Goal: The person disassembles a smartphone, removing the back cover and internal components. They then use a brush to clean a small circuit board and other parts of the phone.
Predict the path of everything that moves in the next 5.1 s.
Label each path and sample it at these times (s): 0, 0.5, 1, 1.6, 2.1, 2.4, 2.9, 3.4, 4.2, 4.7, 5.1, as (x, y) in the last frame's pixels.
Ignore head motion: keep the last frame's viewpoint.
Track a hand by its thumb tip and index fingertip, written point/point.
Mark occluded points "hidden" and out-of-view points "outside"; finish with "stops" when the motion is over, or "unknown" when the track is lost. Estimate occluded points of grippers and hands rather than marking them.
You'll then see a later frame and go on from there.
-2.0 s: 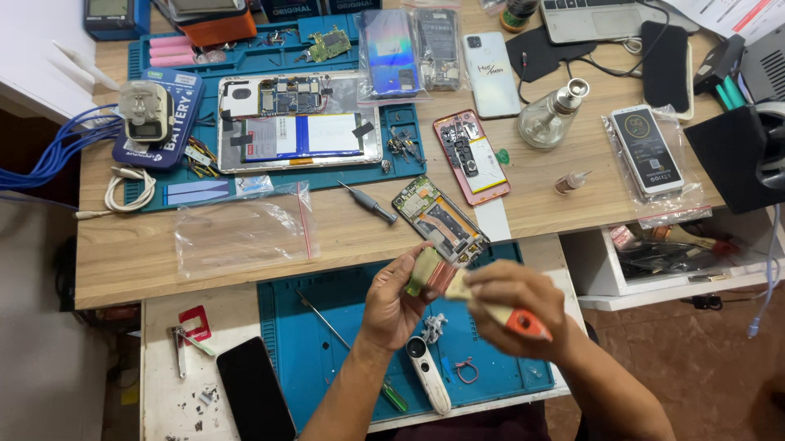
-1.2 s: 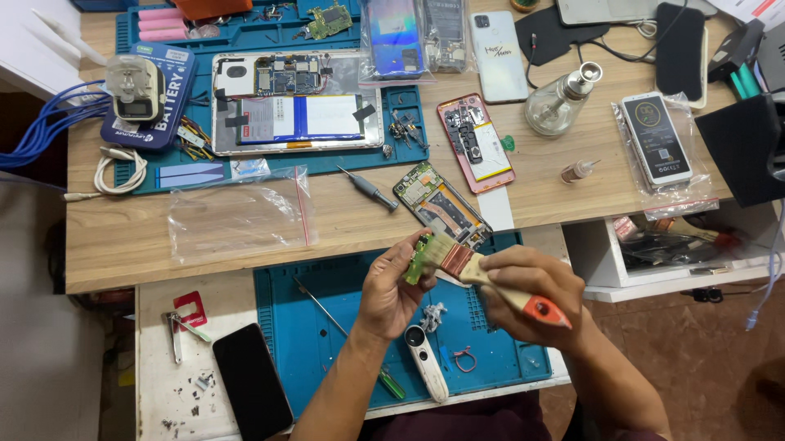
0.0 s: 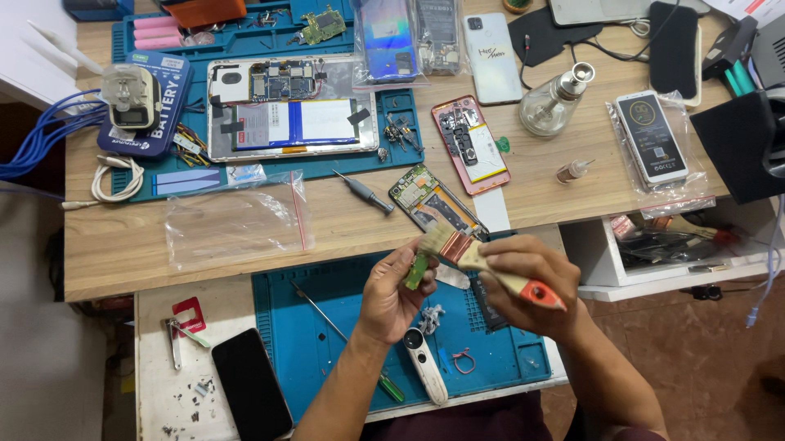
wooden paintbrush with orange tip: (488, 266) (489, 292) (477, 310) (469, 319) (483, 292) (486, 291) (478, 308) (479, 300) (467, 324) (486, 294) (470, 328)
small green circuit board: (417, 269) (419, 266) (426, 262) (427, 262) (419, 273) (418, 274) (427, 256) (423, 264) (426, 257) (418, 268) (427, 259)
right hand: (482, 279)/(488, 268) (483, 309)/(483, 295) (470, 326)/(475, 310) (459, 325)/(456, 320) (473, 311)/(475, 297) (476, 307)/(487, 291) (472, 319)/(479, 307) (468, 312)/(472, 301) (457, 326)/(454, 324) (479, 306)/(487, 293) (457, 340)/(462, 325)

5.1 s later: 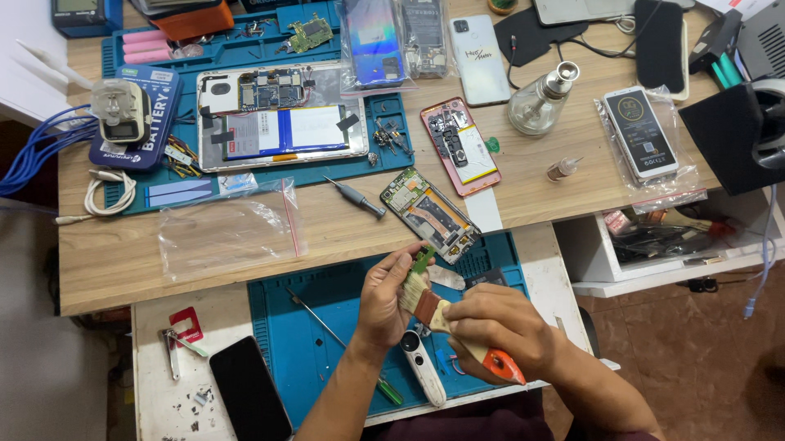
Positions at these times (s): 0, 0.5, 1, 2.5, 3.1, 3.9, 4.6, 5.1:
wooden paintbrush with orange tip: (460, 331) (483, 287) (468, 305) (482, 285) (481, 300) (475, 299) (470, 317) (481, 290)
right hand: (448, 343)/(452, 328) (471, 305)/(477, 292) (459, 314)/(458, 308) (478, 298)/(481, 288) (471, 310)/(481, 300) (464, 313)/(466, 302) (460, 327)/(462, 323) (473, 306)/(481, 291)

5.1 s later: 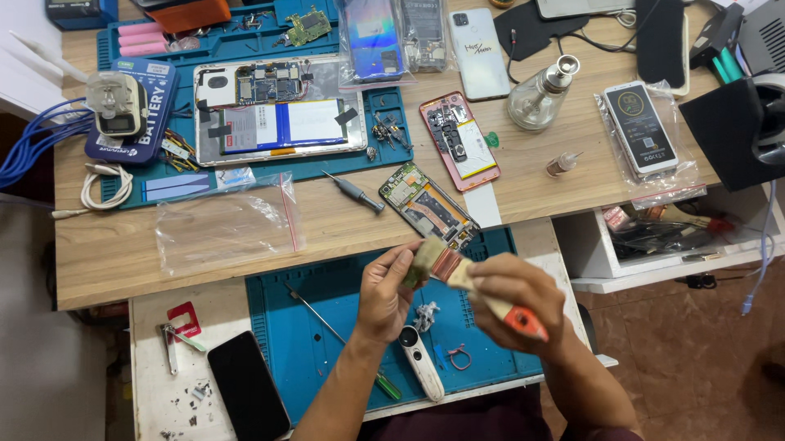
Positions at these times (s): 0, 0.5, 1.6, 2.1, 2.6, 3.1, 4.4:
wooden paintbrush with orange tip: (478, 285) (470, 307) (475, 296) (476, 303) (483, 280) (465, 316) (514, 261)
small green circuit board: (412, 272) (422, 255) (419, 254) (422, 253) (411, 269) (419, 257) (415, 263)
right hand: (471, 301)/(479, 287) (461, 322)/(467, 311) (468, 307)/(469, 301) (467, 314)/(473, 301) (478, 295)/(485, 282) (459, 327)/(462, 317) (508, 272)/(516, 261)

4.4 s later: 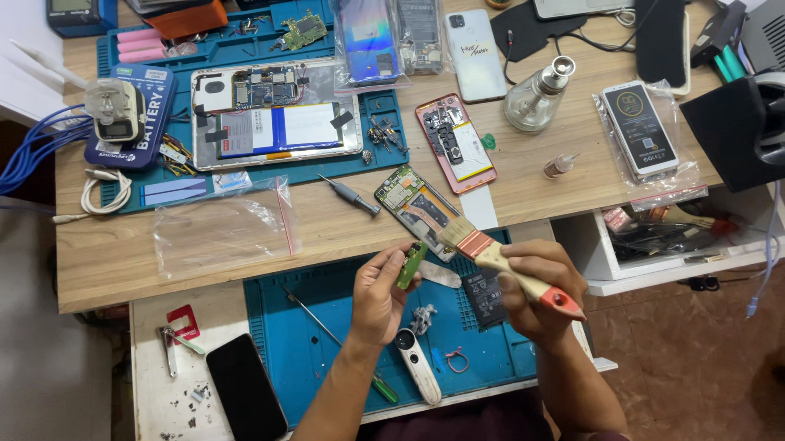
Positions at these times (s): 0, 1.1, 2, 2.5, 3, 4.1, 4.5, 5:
wooden paintbrush with orange tip: (508, 266) (484, 282) (488, 280) (493, 281) (494, 279) (453, 285) (474, 281) (465, 278)
small green circuit board: (411, 266) (422, 274) (428, 271) (430, 270) (434, 272) (361, 257) (358, 260) (399, 264)
left hand: (399, 254)/(411, 243) (397, 260)/(431, 265) (402, 261)/(419, 276) (402, 270)/(429, 257) (413, 288)/(434, 254) (344, 287)/(351, 226) (339, 290)/(347, 228) (386, 294)/(391, 235)
right hand: (501, 277)/(509, 266) (449, 271)/(442, 264) (455, 266)/(445, 252) (460, 266)/(454, 253) (459, 264)/(456, 250) (429, 285)/(431, 285) (459, 286)/(454, 252) (435, 322)/(428, 294)

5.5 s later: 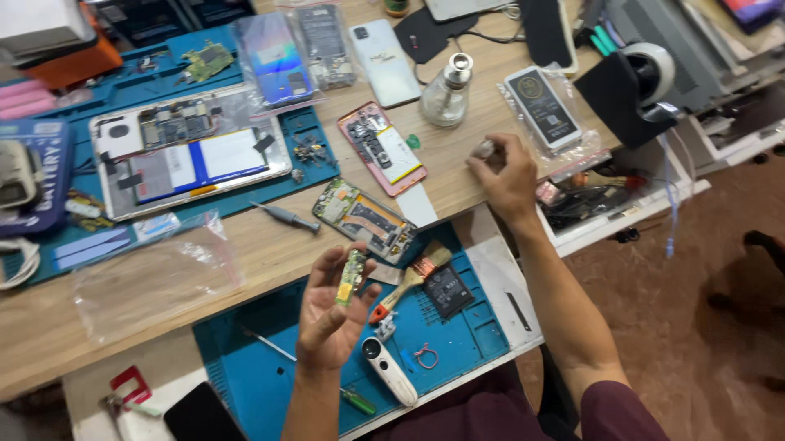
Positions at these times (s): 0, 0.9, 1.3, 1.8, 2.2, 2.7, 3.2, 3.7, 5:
wooden paintbrush with orange tip: (408, 282) (408, 282) (408, 282) (408, 282) (408, 282) (408, 282) (408, 282) (408, 282) (420, 295)
small green circuit board: (351, 277) (353, 285) (352, 286) (353, 289) (354, 289) (354, 292) (357, 291) (357, 292) (331, 284)
small needle-tip dropper bottle: (483, 151) (358, 259) (352, 258) (348, 260) (349, 259) (362, 252) (363, 246) (391, 223) (456, 156)
left hand: (344, 308)/(342, 251) (346, 323)/(342, 252) (347, 324)/(341, 253) (346, 323)/(345, 255) (345, 325)/(344, 256) (345, 329)/(345, 259) (349, 329)/(347, 259) (350, 331)/(348, 259) (323, 326)/(318, 251)
right hand: (469, 160)/(486, 138) (384, 279)/(351, 290) (378, 279)/(348, 292) (368, 282)/(352, 272) (370, 276)/(347, 259) (382, 261)/(366, 252) (378, 257)/(362, 245) (401, 230)/(381, 226) (419, 298)/(414, 303)

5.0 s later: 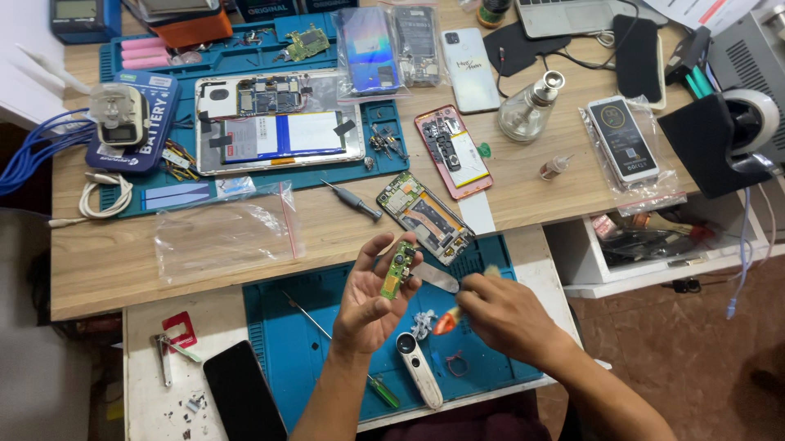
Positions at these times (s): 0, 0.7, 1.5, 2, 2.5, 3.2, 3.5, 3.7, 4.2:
wooden paintbrush with orange tip: (466, 301) (494, 278) (487, 322) (507, 283) (507, 300) (515, 275) (507, 294) (508, 304) (507, 302)
small green circuit board: (397, 269) (407, 282) (421, 270) (421, 286) stops
left hand: (387, 308)/(388, 237) (405, 305)/(402, 239) (404, 308)/(411, 243) (418, 312)/(416, 243) stops
right hand: (468, 304)/(463, 307) (479, 289)/(489, 270) (469, 339)/(479, 314) (488, 293)/(503, 273) (488, 312)/(501, 293) (500, 284)/(509, 262) (491, 306)/(503, 285) (491, 316)/(500, 294) (488, 313)/(499, 294)

